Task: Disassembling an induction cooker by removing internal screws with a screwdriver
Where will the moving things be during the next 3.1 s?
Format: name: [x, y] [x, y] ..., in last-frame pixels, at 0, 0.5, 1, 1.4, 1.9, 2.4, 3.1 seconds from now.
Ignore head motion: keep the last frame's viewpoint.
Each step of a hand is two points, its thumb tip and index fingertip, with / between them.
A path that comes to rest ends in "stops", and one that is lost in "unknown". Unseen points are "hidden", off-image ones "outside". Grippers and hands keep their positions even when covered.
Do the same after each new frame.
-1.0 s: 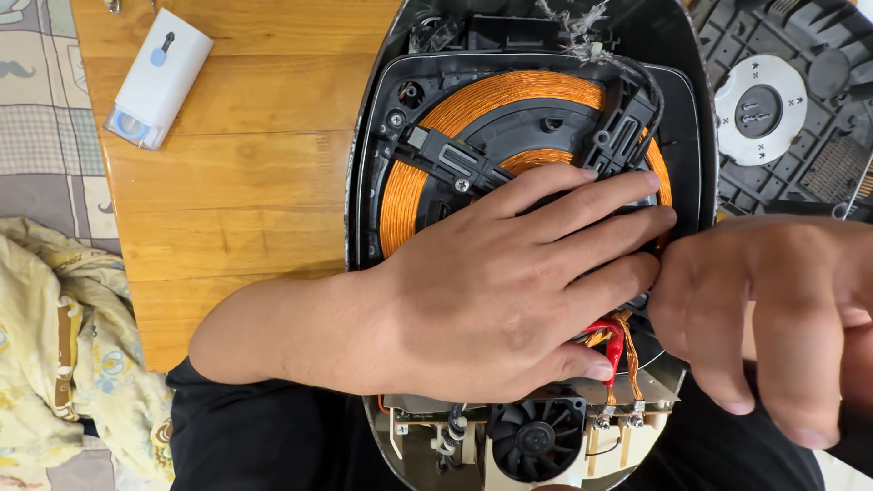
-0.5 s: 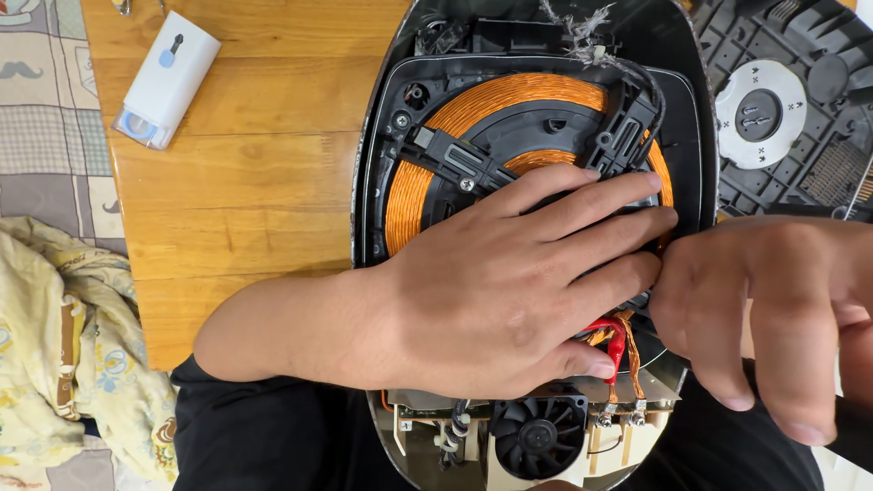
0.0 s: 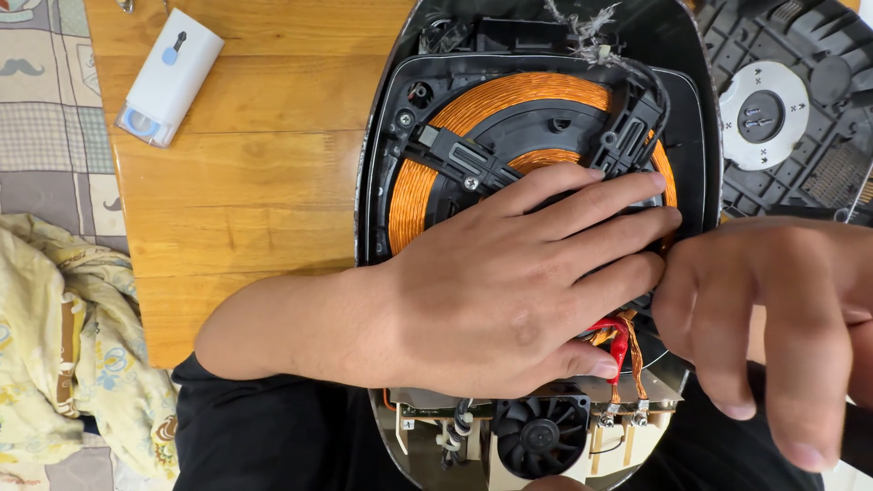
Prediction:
black-handled screwdriver: [853, 434] [847, 425] [838, 422] [847, 427] [837, 432] [773, 400] [724, 377]
left hand: [602, 365]/[645, 268] [601, 365]/[649, 264] [602, 368]/[648, 264] [602, 369]/[644, 269] [597, 369]/[637, 270] [598, 375]/[647, 270] [611, 353]/[673, 259]
right hand: [859, 380]/[836, 440] [866, 386]/[853, 415] [870, 385]/[848, 415] [867, 365]/[828, 432] [856, 386]/[850, 428] unknown

